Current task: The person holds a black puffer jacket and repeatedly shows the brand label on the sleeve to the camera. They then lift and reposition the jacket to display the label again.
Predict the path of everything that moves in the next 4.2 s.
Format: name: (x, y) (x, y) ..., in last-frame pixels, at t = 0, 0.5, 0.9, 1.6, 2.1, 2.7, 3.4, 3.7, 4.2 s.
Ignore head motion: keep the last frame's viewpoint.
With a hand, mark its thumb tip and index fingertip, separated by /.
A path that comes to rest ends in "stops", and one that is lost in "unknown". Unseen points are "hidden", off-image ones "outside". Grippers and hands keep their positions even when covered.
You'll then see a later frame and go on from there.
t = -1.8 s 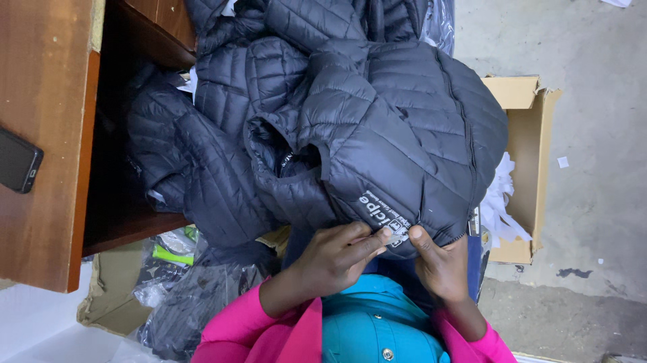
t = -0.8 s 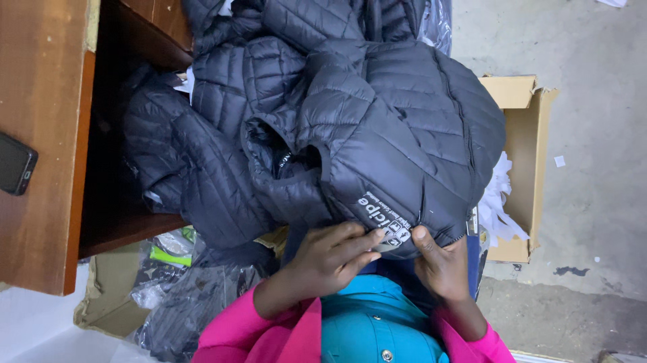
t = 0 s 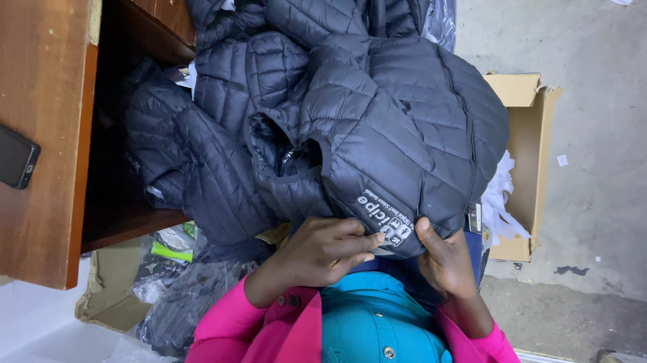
small pink thread snips: (378, 249) (376, 249) (378, 249) (378, 244) (379, 244) (379, 242) (373, 232) (371, 231) (369, 228)
left hand: (373, 262)/(382, 250) (372, 260)/(379, 253) (376, 261)/(384, 251) (373, 257)/(381, 251) (376, 258)/(383, 250) (381, 258)/(388, 239) (377, 253)/(388, 237) (361, 239)/(386, 240) (374, 250)/(386, 236)
right hand: (425, 220)/(420, 194) (424, 217)/(413, 197) (424, 212)/(409, 199) (416, 215)/(408, 203) (414, 214)/(406, 202) (415, 230)/(414, 200) (417, 233)/(411, 200) (412, 234)/(402, 204) (412, 235)/(407, 203)

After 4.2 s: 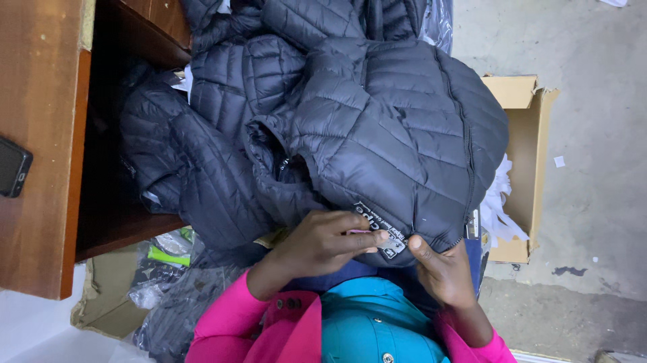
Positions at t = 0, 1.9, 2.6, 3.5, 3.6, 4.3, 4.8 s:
small pink thread snips: (369, 233) hidden (303, 221) hidden hidden (361, 216) (365, 212)
left hand: (374, 255)/(386, 241) (316, 223)/(323, 192) (324, 213)/(331, 192) (337, 251)/(359, 253) (303, 186)/(295, 154) (366, 227)/(365, 208) (371, 223)/(366, 202)
right hand: (413, 240)/(407, 207) (422, 241)/(393, 214) (422, 238)/(396, 206) (415, 229)/(392, 209) (420, 234)/(401, 209) (428, 242)/(401, 210) (426, 242)/(398, 210)

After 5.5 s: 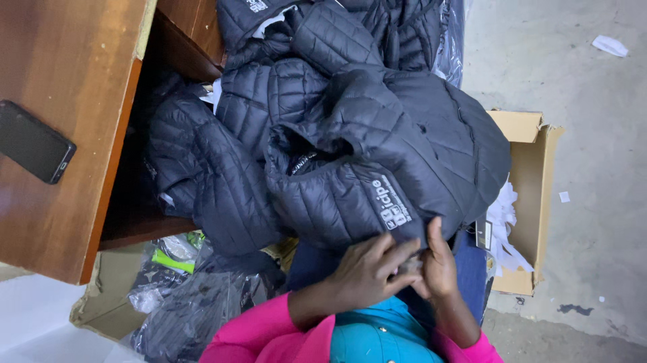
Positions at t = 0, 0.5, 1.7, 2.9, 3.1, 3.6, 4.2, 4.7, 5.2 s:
black puffer vest with white logo: (396, 163) (398, 161) (383, 181) (431, 90) stops
black puffer vest with white logo: (211, 177) (211, 177) (211, 177) (335, 181) (342, 177) (399, 188) (401, 188) (392, 187) (419, 181)
small pink thread snips: hidden hidden (281, 187) (454, 271) (456, 290) (302, 189) (357, 178) (318, 141) (349, 182)
left hand: (418, 283)/(415, 247) (369, 242)/(382, 238) (302, 180)/(311, 180) (445, 278)/(448, 277) (443, 286)/(447, 285) (328, 201)/(311, 179) (367, 198)/(368, 184) (323, 160)/(332, 137) (398, 208)/(390, 219)
right hand: (437, 225)/(404, 226) (428, 259)/(412, 238) (418, 165)/(420, 161) (505, 167)/(446, 170) (422, 213)/(420, 195) (513, 218)/(503, 217) (437, 216)/(447, 199) (459, 220)/(453, 185) (462, 239)/(409, 255)

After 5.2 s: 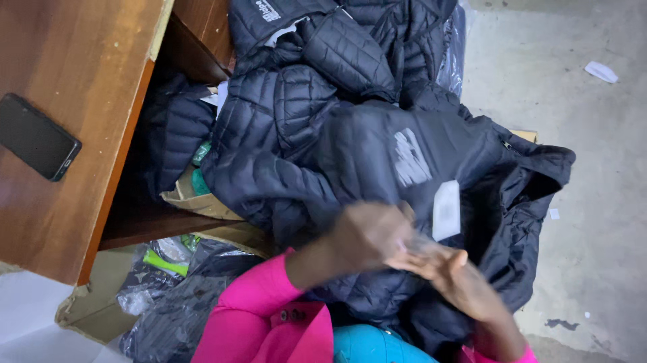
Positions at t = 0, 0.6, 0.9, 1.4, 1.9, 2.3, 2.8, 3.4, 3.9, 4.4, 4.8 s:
black puffer vest with white logo: (425, 197) (443, 201) (445, 197) (451, 201) (454, 206) stops
small pink thread snips: (354, 192) (405, 266) (398, 283) (408, 231) (412, 245) (417, 243) (409, 237) (408, 237) (408, 237) (410, 239) (412, 246)
left hand: (405, 223)/(396, 233) (425, 279)/(422, 276) (422, 296)/(423, 293) (409, 249)/(415, 222) (416, 257)/(413, 239) (419, 258)/(421, 246) (409, 250)/(408, 240) (408, 251)/(407, 239) (407, 252)/(405, 239) (411, 253)/(408, 242) (413, 258)/(409, 246)
right hand: (465, 256)/(411, 269) (438, 251)/(419, 230) (425, 238)/(418, 217) (447, 243)/(441, 215) (450, 240)/(445, 218) (447, 244)/(439, 224) (448, 240)/(443, 217) stops

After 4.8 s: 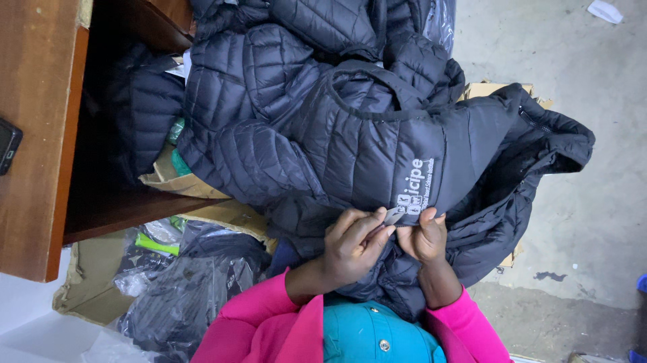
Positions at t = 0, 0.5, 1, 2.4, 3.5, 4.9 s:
left hand: (390, 231)/(385, 219) (392, 231)/(387, 217) (394, 235)/(387, 218) (394, 232)/(391, 217) (391, 229)/(389, 210) (384, 219)/(388, 210)

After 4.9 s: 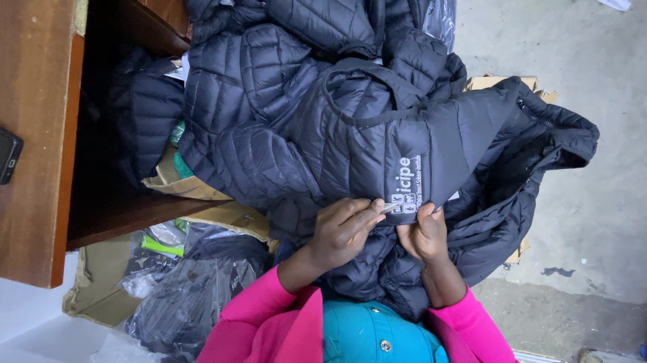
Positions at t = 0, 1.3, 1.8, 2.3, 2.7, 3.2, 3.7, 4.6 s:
small pink thread snips: (384, 210) (373, 203) (374, 209) (372, 203) (373, 204) (373, 205) (381, 204) (384, 202)
right hand: (432, 204)/(420, 181) (427, 211)/(414, 181) (405, 211)/(407, 186) (406, 209)/(402, 186) (405, 209)/(404, 184) (406, 209)/(408, 184) (435, 223)/(430, 189) (426, 219)/(426, 188)

